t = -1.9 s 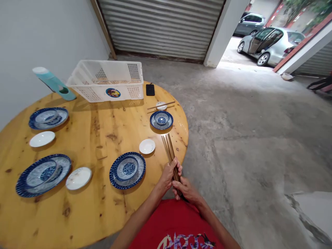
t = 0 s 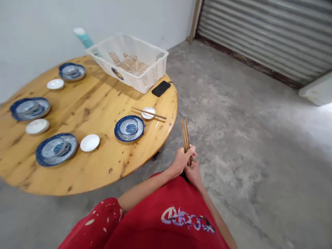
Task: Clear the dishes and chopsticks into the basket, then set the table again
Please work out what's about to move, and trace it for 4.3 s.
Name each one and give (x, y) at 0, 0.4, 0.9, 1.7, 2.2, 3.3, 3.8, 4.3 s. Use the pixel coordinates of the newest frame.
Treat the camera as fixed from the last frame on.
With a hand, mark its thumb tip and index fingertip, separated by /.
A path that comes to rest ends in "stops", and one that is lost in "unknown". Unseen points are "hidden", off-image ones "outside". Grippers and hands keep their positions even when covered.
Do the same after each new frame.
bundle of wooden chopsticks: (186, 141) (179, 134) (150, 129) (140, 119) (150, 93) (160, 71) (158, 79) (155, 83)
pair of wooden chopsticks: (149, 114) (149, 114) (149, 114) (149, 111) (153, 99) hidden hidden hidden
left hand: (197, 148)/(195, 153) (192, 127)/(194, 136) (153, 119)/(158, 127) (142, 110)/(148, 115) (152, 86)/(156, 92) unknown

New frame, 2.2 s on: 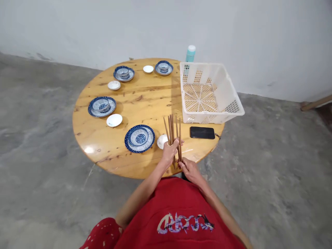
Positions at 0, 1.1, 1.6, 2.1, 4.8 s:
bundle of wooden chopsticks: (172, 140) (203, 133) (195, 135) (192, 132) (190, 138)
right hand: (179, 162)/(178, 166) (197, 130)/(193, 131) (188, 131)/(186, 134) (188, 129)/(187, 132) (183, 135)/(185, 141)

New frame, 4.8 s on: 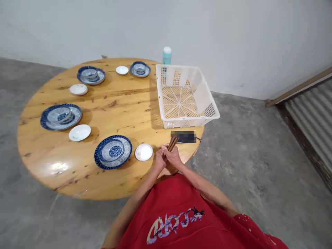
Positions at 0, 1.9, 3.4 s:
bundle of wooden chopsticks: (171, 147) (196, 109) (197, 110)
right hand: (162, 146)/(165, 151) (191, 104)/(194, 104) (196, 96)/(192, 92)

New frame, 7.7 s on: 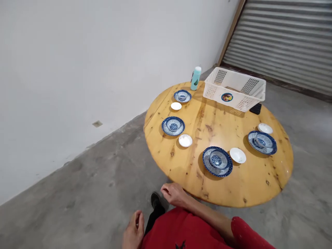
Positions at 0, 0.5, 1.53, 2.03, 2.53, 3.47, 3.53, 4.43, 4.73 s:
blue patterned bowl: (183, 95) (183, 95) (183, 95) (182, 96) (181, 97) (174, 126) (174, 126) (173, 125) (168, 129)
blue patterned bowl: (173, 125) (173, 125) (173, 125) (173, 125) (173, 125) hidden hidden (172, 125) (166, 128)
left hand: (142, 216)/(143, 215) (126, 175)/(129, 174) (162, 93)/(162, 96) (179, 91)/(176, 94) (176, 90)/(173, 94) (173, 116)/(178, 116) (173, 116)/(178, 116) (171, 118)/(171, 121) (166, 120)/(167, 123)
right hand: (164, 193)/(162, 194) (149, 177)/(147, 179) (161, 121)/(159, 125) (157, 116)/(156, 119) (165, 115)/(164, 118) (174, 127)/(179, 131) (174, 127)/(179, 130) (172, 128)/(173, 128) (168, 130)/(169, 131)

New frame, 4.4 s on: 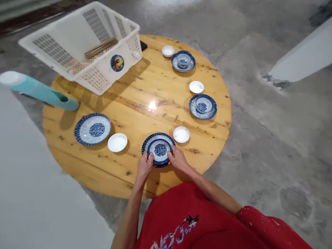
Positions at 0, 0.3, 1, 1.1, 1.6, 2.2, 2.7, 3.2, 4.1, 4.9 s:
blue patterned bowl: (160, 150) (169, 160) (192, 166) (196, 156) (210, 104) (206, 101) (204, 103) (212, 107) (255, 103) (266, 76)
blue patterned bowl: (160, 152) (169, 162) hidden hidden hidden hidden hidden hidden hidden hidden
blue patterned bowl: (203, 105) (203, 105) (203, 105) (203, 105) hidden hidden (204, 106) (212, 109) hidden hidden
left hand: (153, 153)/(155, 153) (160, 163)/(161, 160) (183, 168)/(184, 164) (188, 159)/(187, 156) (206, 106)/(204, 109) (204, 104)/(196, 101) (202, 103)/(196, 105) unknown
right hand: (169, 152)/(168, 151) (178, 159)/(176, 157) (203, 170)/(200, 172) (207, 160)/(205, 162) (221, 102)/(217, 105) (215, 100)/(211, 95) (213, 99)/(210, 99) (222, 105)/(218, 106) (266, 99)/(258, 103) (273, 72)/(268, 78)

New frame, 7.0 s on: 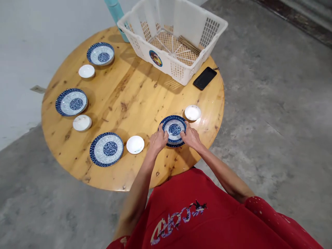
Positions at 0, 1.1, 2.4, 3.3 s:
blue patterned bowl: (175, 129) (174, 143) (250, 144) (270, 81)
blue patterned bowl: hidden (174, 145) (244, 147) (266, 86)
left hand: (165, 132)/(161, 125) (166, 144)/(164, 135) (245, 143)/(241, 135) (267, 80)/(254, 75)
right hand: (183, 132)/(186, 121) (182, 145)/(179, 134) (259, 151)/(253, 138) (277, 81)/(266, 80)

